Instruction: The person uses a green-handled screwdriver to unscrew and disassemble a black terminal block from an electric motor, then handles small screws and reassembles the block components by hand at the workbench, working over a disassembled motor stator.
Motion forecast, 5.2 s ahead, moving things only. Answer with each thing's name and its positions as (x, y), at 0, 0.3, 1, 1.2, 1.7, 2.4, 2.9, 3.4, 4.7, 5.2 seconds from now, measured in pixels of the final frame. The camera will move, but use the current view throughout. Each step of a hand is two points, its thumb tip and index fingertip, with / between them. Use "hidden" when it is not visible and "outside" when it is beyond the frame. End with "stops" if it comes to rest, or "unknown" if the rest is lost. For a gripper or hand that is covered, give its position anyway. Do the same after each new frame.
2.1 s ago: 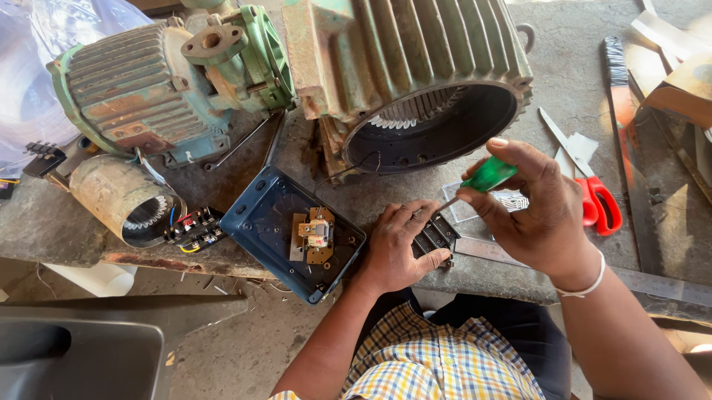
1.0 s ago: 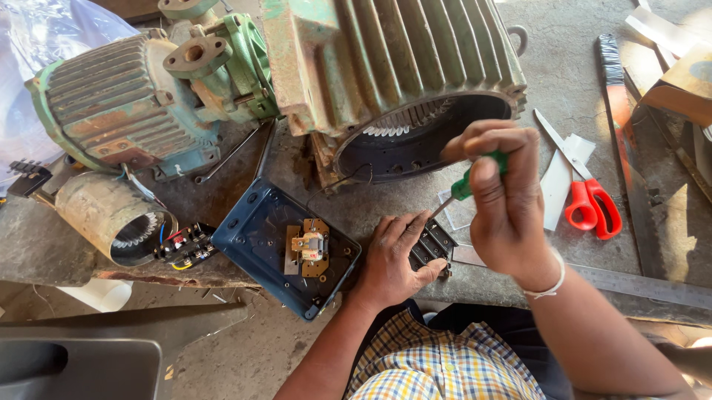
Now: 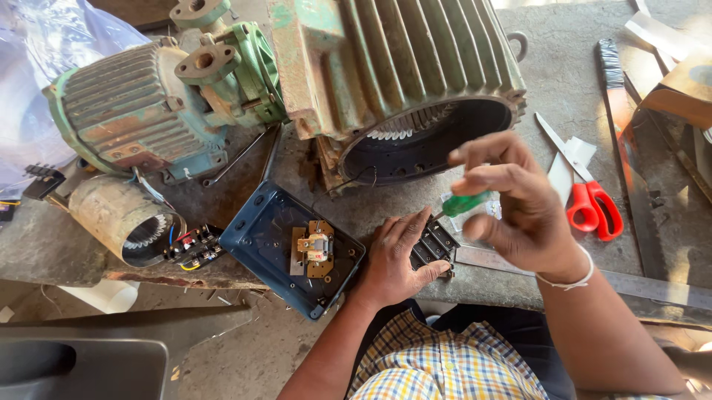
green-handled screwdriver: (456, 207) (473, 199) (459, 199) (465, 197) (473, 195) (465, 191) (452, 191) (447, 199) (446, 205) (447, 207)
left hand: (450, 267)/(427, 203) (443, 232)/(443, 193) (454, 220)/(437, 216) (452, 222)/(449, 212) (439, 225)/(442, 205) (464, 269)/(409, 207) (452, 274)/(425, 220) stops
right hand: (473, 214)/(458, 183) (484, 204)/(473, 157) (443, 209)/(443, 154) (445, 212)/(446, 150) (454, 199)/(463, 146) (455, 205)/(452, 145) (444, 207)/(443, 165) (458, 188)/(449, 193) (468, 214)/(445, 176) (471, 221)/(452, 184)

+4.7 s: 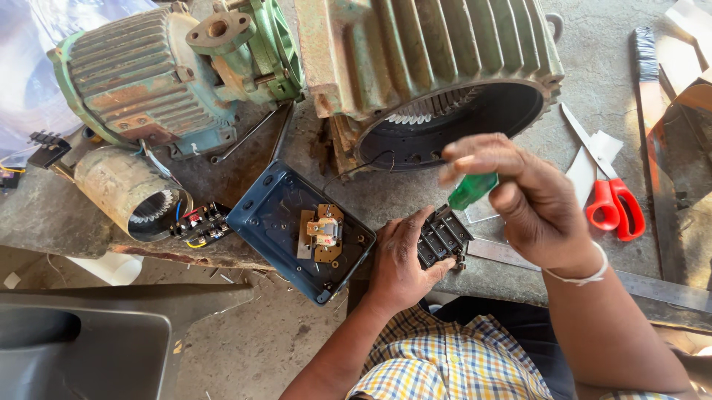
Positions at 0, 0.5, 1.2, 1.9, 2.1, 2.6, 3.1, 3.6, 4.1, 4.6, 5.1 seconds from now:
green-handled screwdriver: (463, 197) (462, 198) (467, 203) (473, 205) (474, 210) (485, 195) (503, 195) (516, 198) (480, 208) (465, 207) (444, 221)
black terminal block: (442, 237) (442, 236) (443, 238) (445, 237) (445, 237) (445, 237) (444, 237) (444, 238) (446, 239) (441, 241) (430, 246)
right hand: (486, 207)/(463, 166) (487, 214)/(469, 174) (487, 212)/(467, 180) (493, 209)/(474, 179) (487, 226)/(473, 187) (488, 206)/(501, 163) (503, 202)/(530, 158) (513, 211)/(550, 161) (459, 217)/(496, 175) (446, 212)/(481, 165) (440, 245)/(433, 207)

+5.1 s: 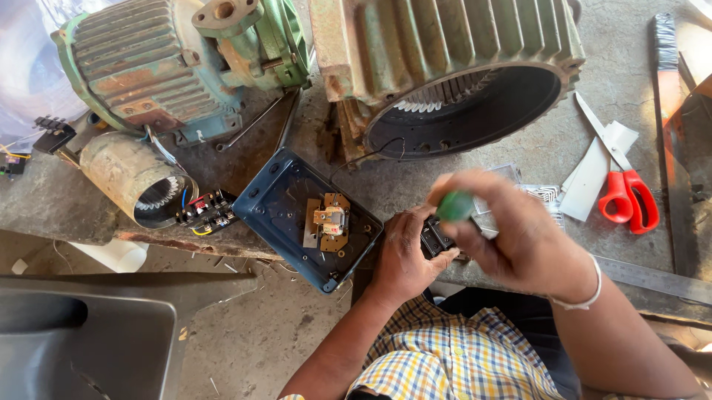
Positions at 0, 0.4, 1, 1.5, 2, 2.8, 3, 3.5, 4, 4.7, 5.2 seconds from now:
green-handled screwdriver: (454, 208) (465, 186) hidden hidden hidden (439, 217) (466, 211) (463, 209) (449, 197) (425, 205) (419, 212)
black terminal block: (436, 237) (448, 228) (446, 232) (434, 235) (429, 239) (429, 238) (436, 230) (431, 233) (427, 238) (415, 245) (424, 237)
left hand: (455, 256)/(432, 207) (458, 255)/(433, 201) (457, 256)/(432, 205) (450, 256)/(426, 203) (448, 257)/(422, 208) (445, 257)/(421, 209) (445, 256)/(421, 214) (445, 257)/(417, 208) stops
right hand: (450, 233)/(444, 192) (465, 186)/(445, 147) (486, 203)/(459, 180) (441, 215)/(437, 178) (437, 243)/(428, 191) (439, 242)/(418, 200) (470, 233)/(475, 195) (448, 223)/(470, 185) (422, 216)/(452, 167) (392, 216)/(412, 207) (456, 223)/(429, 194)

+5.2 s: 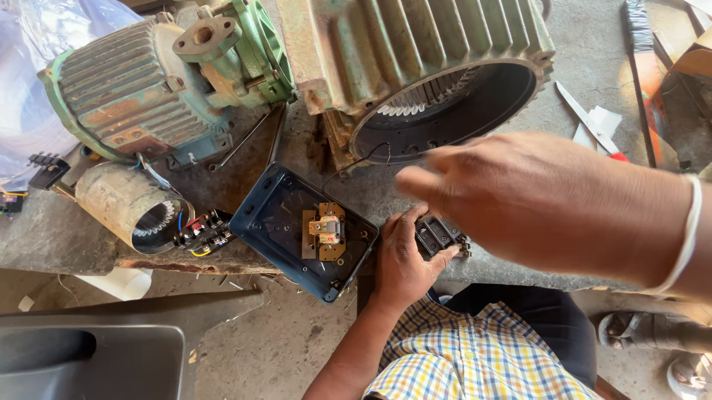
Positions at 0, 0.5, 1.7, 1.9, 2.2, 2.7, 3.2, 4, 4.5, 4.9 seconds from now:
green-handled screwdriver: (423, 213) (419, 218) (450, 225) (469, 204) (627, 176) outside (624, 216) outside outside outside
black terminal block: (434, 234) (432, 245) (429, 238) (428, 237) (441, 228) (484, 206) (615, 135) outside (583, 33) outside
bunch of small screws and metal contacts: (463, 248) (463, 248) (463, 248) (463, 248) (463, 248) (463, 248) (463, 248) (463, 248) (463, 248) (458, 224)
left hand: (456, 253)/(423, 206) (453, 253)/(420, 205) (455, 253)/(421, 213) (452, 250)/(416, 208) (455, 250)/(421, 210) (501, 238)/(454, 182) (573, 215)/(531, 150) (444, 231)/(431, 213) (446, 228)/(433, 208) (458, 239)/(437, 210)
right hand: (462, 219)/(432, 193) (459, 246)/(410, 227) (470, 272)/(423, 242) (489, 250)/(460, 226) (609, 196)/(625, 136) (690, 248)/(704, 185) (645, 125)/(627, 124) outside (554, 19)/(603, 16) outside

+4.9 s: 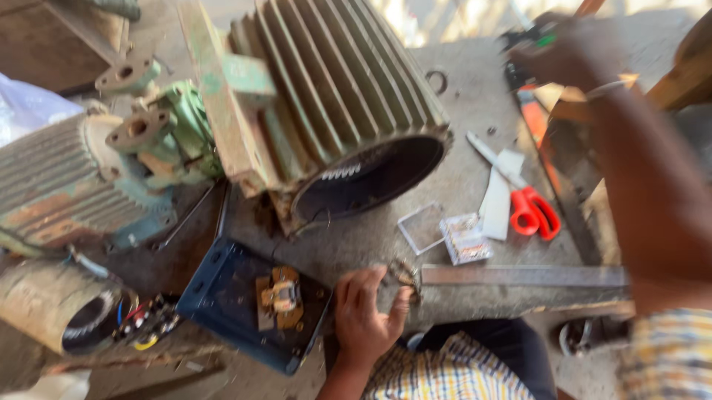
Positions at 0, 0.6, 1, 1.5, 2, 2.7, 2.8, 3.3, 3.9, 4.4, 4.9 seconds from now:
green-handled screwdriver: (543, 41) (671, 291) (662, 324) (655, 328) (661, 333) outside outside (590, 381) (528, 357) (626, 302) (612, 268)
black terminal block: (518, 53) (622, 289) (610, 319) (607, 322) (608, 324) (632, 330) (638, 334) (673, 359) (494, 338) (412, 297) (410, 300)
bunch of small screws and metal contacts: (402, 279) (389, 252) hidden hidden hidden hidden hidden (496, 138) stops
left hand: (407, 290)/(383, 266) (402, 266)/(392, 255) (394, 242)/(383, 237) (392, 239)/(378, 238) (393, 243)/(382, 238) (523, 189)/(518, 178) (543, 142)/(538, 134) (602, 38)/(539, 69) (511, 386)/(488, 296) (425, 331)/(393, 255) (459, 296)/(452, 241)
right hand: (495, 51)/(528, 18) (613, 301)/(620, 252) (623, 317)/(622, 277) (618, 320)/(619, 279) (626, 329)/(622, 288) (694, 318)/(609, 293) (697, 318)/(613, 301) outside/(647, 313) (513, 322)/(487, 299) (612, 291)/(612, 249) (624, 278)/(654, 259)

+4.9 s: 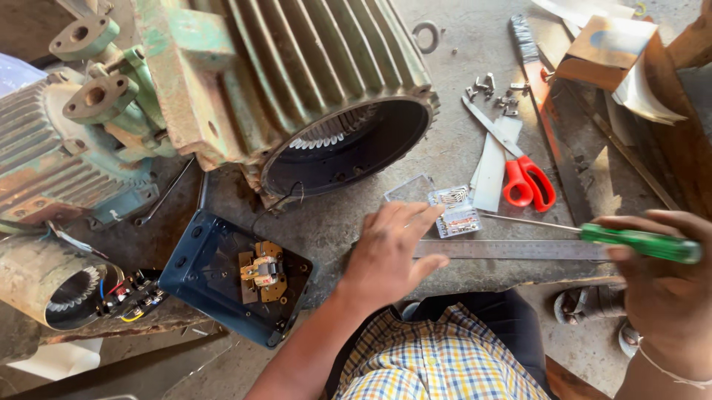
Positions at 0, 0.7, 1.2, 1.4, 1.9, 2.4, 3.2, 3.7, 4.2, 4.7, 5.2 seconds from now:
green-handled screwdriver: (606, 236) (557, 208) (544, 194) (538, 190) (546, 210) (536, 197) (562, 235) (561, 232) (557, 231) (573, 227) (600, 237)
left hand: (442, 265)/(437, 208) (437, 194)/(449, 189) (434, 200)/(445, 199) (436, 201)/(442, 202) (432, 200)/(443, 200) (432, 201)/(444, 200) (433, 199)/(438, 197) (452, 209)/(441, 201) (456, 209)/(445, 200) (460, 207)/(449, 198) (420, 209)/(413, 208)
right hand: (618, 245)/(653, 226) (552, 207)/(620, 192) (525, 190)/(588, 172) (520, 188)/(581, 170) (515, 210)/(551, 188) (516, 206)/(539, 177) (564, 243)/(585, 230) (569, 238)/(586, 227) (568, 233)/(582, 225) (584, 230)/(600, 219) (591, 243)/(621, 237)

